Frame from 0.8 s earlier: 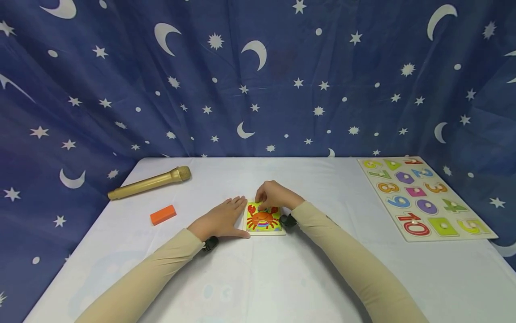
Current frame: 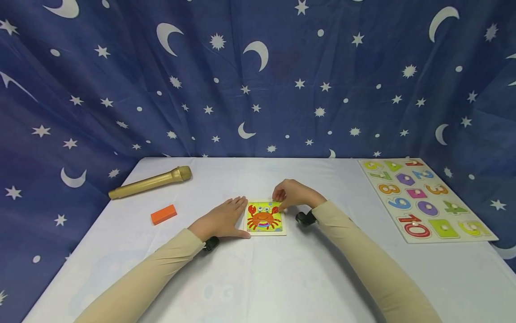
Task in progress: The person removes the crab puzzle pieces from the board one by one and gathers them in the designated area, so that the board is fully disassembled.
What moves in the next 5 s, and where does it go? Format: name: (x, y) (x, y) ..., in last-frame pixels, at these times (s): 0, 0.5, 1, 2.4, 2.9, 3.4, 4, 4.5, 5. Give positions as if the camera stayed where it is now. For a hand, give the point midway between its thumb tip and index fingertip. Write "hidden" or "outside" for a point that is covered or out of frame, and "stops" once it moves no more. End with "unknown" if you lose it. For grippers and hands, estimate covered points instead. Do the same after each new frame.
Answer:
right hand: (275, 206) (274, 208) (269, 208) (258, 207) stops

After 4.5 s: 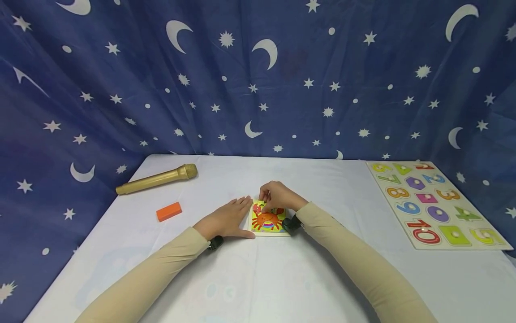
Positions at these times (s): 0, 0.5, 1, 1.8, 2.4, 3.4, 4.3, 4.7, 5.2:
puzzle piece with open red claw: (259, 207) (259, 207) (285, 182) (300, 176) (295, 174) stops
right hand: (260, 208) (260, 207) (286, 184) (302, 176) (297, 174) (293, 182) (263, 208) stops

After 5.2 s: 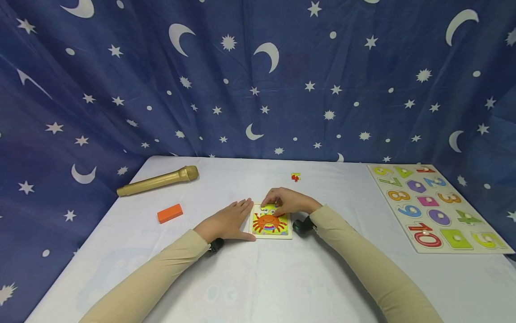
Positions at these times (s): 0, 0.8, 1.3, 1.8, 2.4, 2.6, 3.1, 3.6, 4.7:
puzzle piece with crab eyes: (269, 209) (270, 208) (270, 208) (281, 204) (308, 190) (314, 187) (311, 179) (309, 177) (307, 177)
right hand: (266, 212) (269, 210) (272, 209) (283, 206) (310, 193) (314, 188) (313, 181) (311, 178) (309, 178)

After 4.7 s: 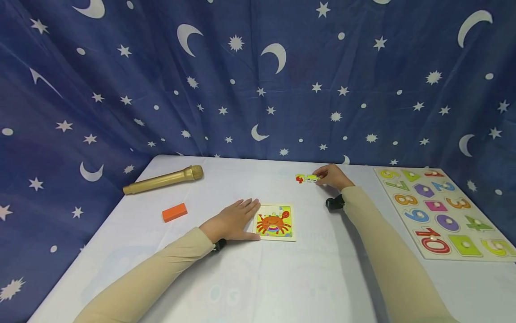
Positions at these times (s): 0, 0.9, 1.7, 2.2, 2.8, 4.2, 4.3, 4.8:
right hand: (314, 179) (309, 186) (284, 212) (284, 216) (284, 217) (285, 213) stops

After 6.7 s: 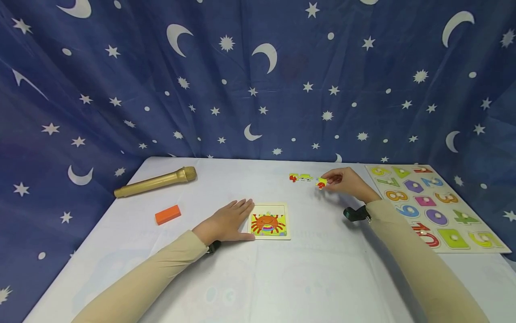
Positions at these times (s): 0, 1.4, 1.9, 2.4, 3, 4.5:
right hand: (321, 184) (319, 178) (320, 178) (321, 177) (308, 181) (260, 222)

